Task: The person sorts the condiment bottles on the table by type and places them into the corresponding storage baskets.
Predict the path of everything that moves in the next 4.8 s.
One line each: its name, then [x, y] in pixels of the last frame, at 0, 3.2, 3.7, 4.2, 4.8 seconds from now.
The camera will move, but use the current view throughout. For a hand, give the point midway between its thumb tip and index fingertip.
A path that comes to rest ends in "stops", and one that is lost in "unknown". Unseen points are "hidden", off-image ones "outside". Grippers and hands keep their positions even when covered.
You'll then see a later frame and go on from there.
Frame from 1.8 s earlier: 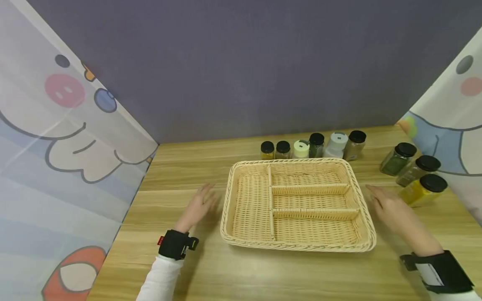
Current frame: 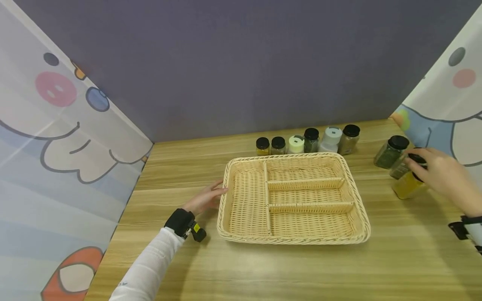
brown spice jar with black lid: [404, 166] hidden [393, 153] [382, 150] [352, 143]

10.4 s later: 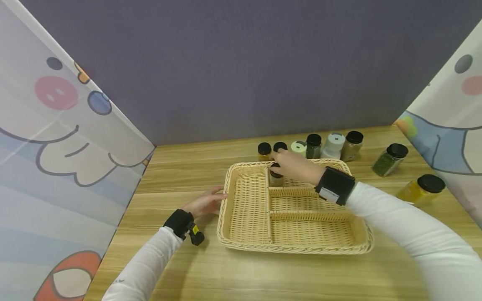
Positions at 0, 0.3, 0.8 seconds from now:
right hand: [271, 165] [279, 153] [298, 140]

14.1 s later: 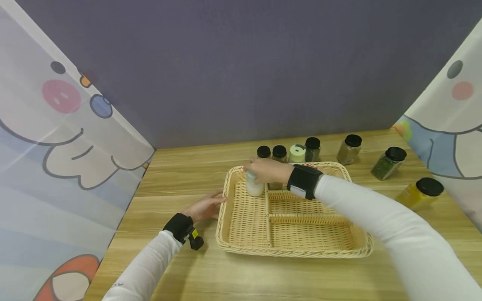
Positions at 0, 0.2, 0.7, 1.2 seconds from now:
right hand: [248, 179] [248, 177] [257, 172] [279, 162]

